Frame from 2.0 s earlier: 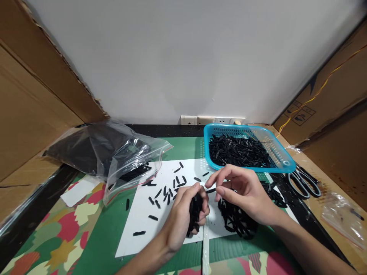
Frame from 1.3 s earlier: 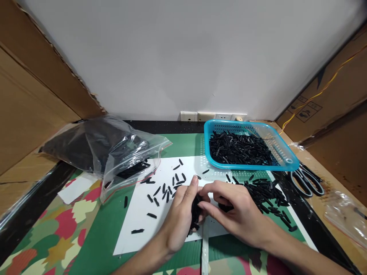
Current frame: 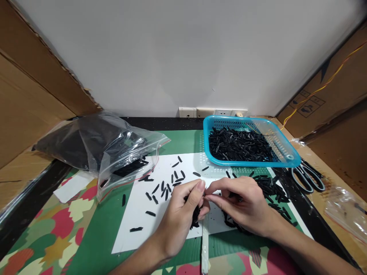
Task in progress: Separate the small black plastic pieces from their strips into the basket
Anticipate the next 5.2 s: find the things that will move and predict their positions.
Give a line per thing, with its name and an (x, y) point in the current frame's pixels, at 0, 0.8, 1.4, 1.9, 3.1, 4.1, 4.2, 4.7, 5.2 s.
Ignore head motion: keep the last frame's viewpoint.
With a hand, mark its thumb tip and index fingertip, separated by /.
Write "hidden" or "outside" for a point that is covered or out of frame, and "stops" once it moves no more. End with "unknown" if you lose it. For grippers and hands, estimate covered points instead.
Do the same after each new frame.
handful of black plastic pieces: (196, 215) (196, 212) (190, 208) (190, 209) (193, 211) (192, 208) (192, 206) (192, 209) (189, 212)
small black plastic piece: hidden hidden hidden (217, 177) (209, 186) hidden hidden hidden hidden
left hand: (205, 180)/(199, 206) (200, 179)/(200, 210) (199, 173)/(197, 200) (201, 179)/(207, 202) (207, 180)/(201, 204) (198, 173)/(202, 202) (197, 172)/(201, 196) (200, 174)/(199, 203) (202, 181)/(196, 204)
right hand: (209, 197)/(207, 199) (216, 193)/(213, 194) (218, 193)/(206, 166) (221, 178)/(208, 159) (213, 190)/(207, 177) (235, 158)/(231, 155) (217, 182)/(215, 177) (210, 185)/(205, 188) (209, 184)/(207, 191)

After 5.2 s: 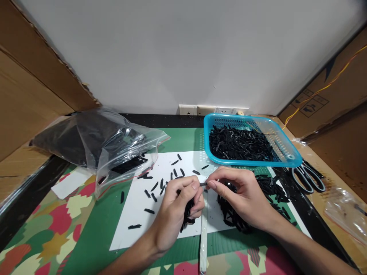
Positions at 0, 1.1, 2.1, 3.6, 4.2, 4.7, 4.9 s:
left hand: (201, 180)/(195, 203) (201, 174)/(202, 194) (203, 179)/(200, 204) (201, 180)/(195, 206) (203, 184)/(194, 209) (204, 182)/(191, 207) (204, 182)/(191, 208)
right hand: (208, 182)/(207, 190) (214, 189)/(209, 186) (211, 187)/(213, 189) (212, 196)/(209, 179) (215, 190)/(213, 188) (214, 188)/(210, 187) (216, 191)/(212, 191)

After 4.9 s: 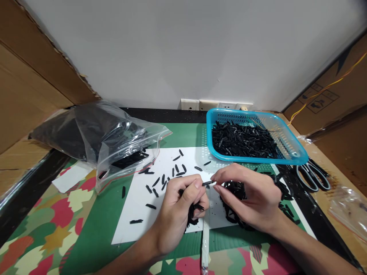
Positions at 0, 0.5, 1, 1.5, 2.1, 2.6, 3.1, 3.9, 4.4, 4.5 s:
small black plastic piece: hidden hidden hidden (200, 193) (206, 181) (206, 180) (206, 181) stops
left hand: (207, 179)/(193, 204) (206, 180)/(196, 205) (200, 173)/(195, 194) (200, 171)/(196, 193) (204, 177)/(196, 201) stops
right hand: (219, 188)/(215, 187) (220, 182)/(215, 189) (232, 167)/(226, 164) (210, 191)/(206, 193) (214, 182)/(213, 185) (215, 182)/(214, 185) (214, 182)/(213, 185) (214, 184)/(212, 186) stops

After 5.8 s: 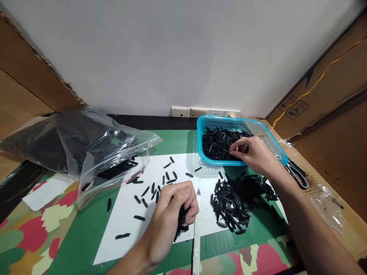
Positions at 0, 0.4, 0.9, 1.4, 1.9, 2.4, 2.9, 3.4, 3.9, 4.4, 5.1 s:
handful of black plastic pieces: (182, 219) (182, 218) (182, 227) (184, 226) (184, 225) (188, 226) (188, 221) (179, 210) (183, 211) (181, 216) (179, 218)
small black plastic piece: hidden hidden hidden hidden hidden hidden hidden hidden hidden (196, 200) (198, 192)
left hand: (194, 184)/(185, 209) (195, 183)/(185, 208) (198, 192)/(185, 215) (198, 192)/(186, 216) (198, 191)/(186, 217) (200, 193)/(191, 223) (201, 190)/(193, 217) (188, 175)/(184, 199) (190, 173)/(187, 200) (195, 179)/(190, 205) (195, 185)/(187, 209)
right hand: (231, 151)/(230, 154) (232, 150)/(232, 150) (204, 200)/(203, 197) (203, 200)/(201, 199) (205, 199)/(200, 200) (204, 199)/(203, 204) (204, 194)/(207, 199) (234, 153)/(232, 154) (190, 224)/(185, 222) (204, 201)/(200, 204) (203, 195)/(202, 194)

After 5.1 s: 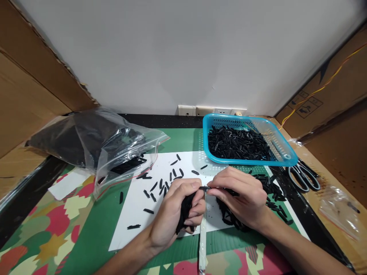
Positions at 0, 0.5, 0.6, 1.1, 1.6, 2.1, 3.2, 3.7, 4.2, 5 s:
handful of black plastic pieces: (186, 212) (186, 212) (188, 214) (189, 214) (187, 207) (192, 209) (171, 220) (175, 205) (187, 209) (188, 211)
left hand: (201, 181)/(193, 203) (201, 181)/(195, 203) (204, 183)/(197, 205) (203, 184)/(196, 206) (199, 179)/(196, 198) (201, 183)/(198, 190) (190, 182)/(174, 202) (190, 170)/(186, 193) (199, 179)/(197, 200) (200, 179)/(194, 203)
right hand: (209, 190)/(208, 190) (217, 185)/(209, 190) (215, 185)/(209, 190) (214, 187)/(212, 195) (239, 151)/(240, 138) (201, 207)/(199, 208) (201, 192)/(197, 188) (208, 183)/(208, 183) (210, 185)/(208, 185) (210, 186)/(209, 182)

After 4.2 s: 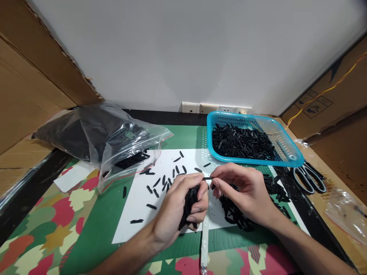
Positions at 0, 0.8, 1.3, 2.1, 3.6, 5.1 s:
small black plastic piece: (208, 178) (207, 179) (208, 180) (206, 182) (209, 186) (214, 202)
left hand: (203, 176)/(201, 197) (203, 176)/(197, 200) (205, 178)/(196, 200) (202, 178)/(194, 199) (215, 182)/(199, 207) (211, 209)/(198, 225)
right hand: (214, 182)/(212, 182) (214, 184)/(212, 179) (210, 183)/(211, 182) (210, 187)/(212, 184) (213, 191)/(210, 189) (218, 207)/(217, 207)

